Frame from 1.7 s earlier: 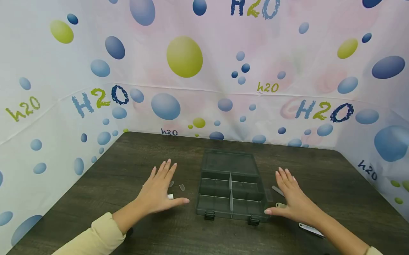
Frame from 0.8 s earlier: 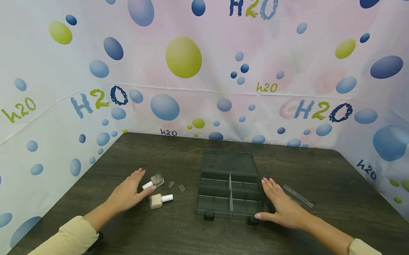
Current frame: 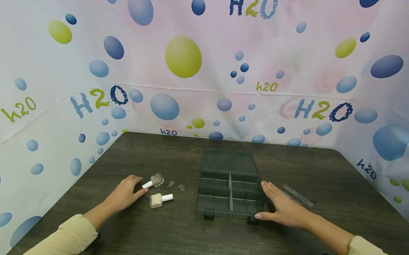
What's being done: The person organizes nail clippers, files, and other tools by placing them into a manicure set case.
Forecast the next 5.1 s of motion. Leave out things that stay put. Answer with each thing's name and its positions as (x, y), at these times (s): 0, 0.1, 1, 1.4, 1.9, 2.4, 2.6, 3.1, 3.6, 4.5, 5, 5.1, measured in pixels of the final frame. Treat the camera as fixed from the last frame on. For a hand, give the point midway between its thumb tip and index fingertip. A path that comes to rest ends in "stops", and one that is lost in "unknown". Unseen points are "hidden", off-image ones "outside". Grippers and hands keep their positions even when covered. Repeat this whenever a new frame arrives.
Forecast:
clear nail polish bottle with white cap: (155, 181) (155, 181) (155, 181) (155, 179) (157, 178) (165, 174) (169, 175) (187, 173) (202, 173) (220, 181) stops
left hand: (144, 186) (143, 187) (145, 190) (145, 185) (148, 179) (154, 176) (159, 176) (177, 174) (193, 174) (215, 179) (213, 183) (211, 184)

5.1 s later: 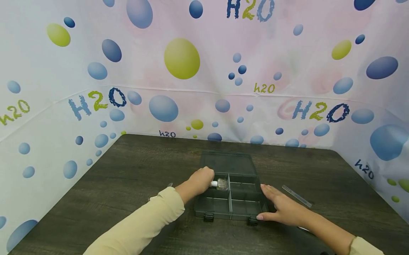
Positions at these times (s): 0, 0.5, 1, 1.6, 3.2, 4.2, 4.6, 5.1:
beige nail polish bottle with white cap: hidden hidden hidden hidden (158, 202) (167, 195) (180, 188) (196, 184)
left hand: (210, 185) (211, 186) (209, 174) (188, 182) (154, 205) (162, 196) (174, 191) (191, 185)

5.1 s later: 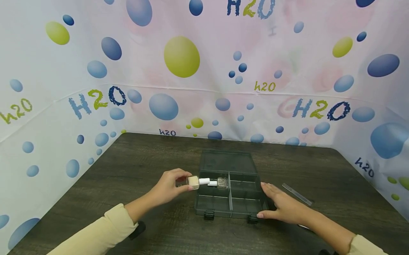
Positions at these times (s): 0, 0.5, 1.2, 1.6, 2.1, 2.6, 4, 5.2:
beige nail polish bottle with white cap: (197, 182) (204, 179) (212, 180) (215, 182) (214, 183) (211, 184) stops
left hand: (192, 184) (200, 180) (209, 179) (211, 181) (210, 183) (208, 183) (205, 176) (180, 189)

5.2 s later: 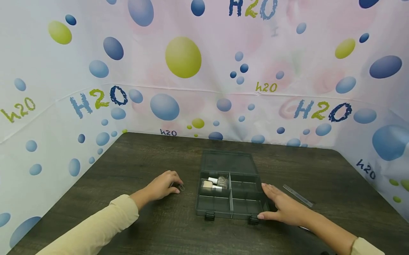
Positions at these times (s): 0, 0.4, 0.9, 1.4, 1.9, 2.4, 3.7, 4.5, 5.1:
clear artificial nail tip: (181, 188) (183, 188) (182, 188) (184, 182) (190, 177) (200, 182) (218, 204) stops
left hand: (181, 190) (181, 190) (179, 190) (181, 185) (187, 180) (198, 186) (216, 207) (214, 207) (208, 190)

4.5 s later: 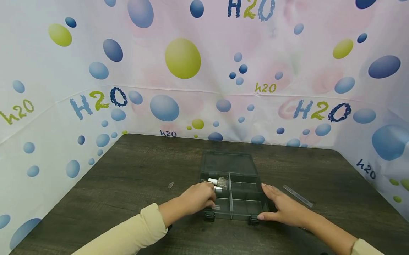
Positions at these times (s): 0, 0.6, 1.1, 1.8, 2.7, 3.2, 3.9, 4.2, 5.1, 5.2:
clear artificial nail tip: (171, 185) (171, 185) (171, 185) (171, 185) (171, 184) (172, 185) (178, 178) (181, 178) (190, 181) (192, 182)
left hand: (214, 208) (208, 191) (191, 183) (172, 183) (170, 188) (170, 188) (175, 181) (178, 181) (187, 184) (189, 186)

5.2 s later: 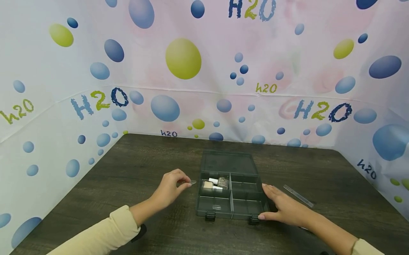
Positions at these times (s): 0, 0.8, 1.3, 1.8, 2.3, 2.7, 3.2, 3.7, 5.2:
clear artificial nail tip: (193, 182) (207, 195) (213, 196) (211, 201) (210, 203) stops
left hand: (190, 186) (204, 198) (210, 199) (207, 204) (209, 206) (213, 192) (207, 196) (206, 197) unknown

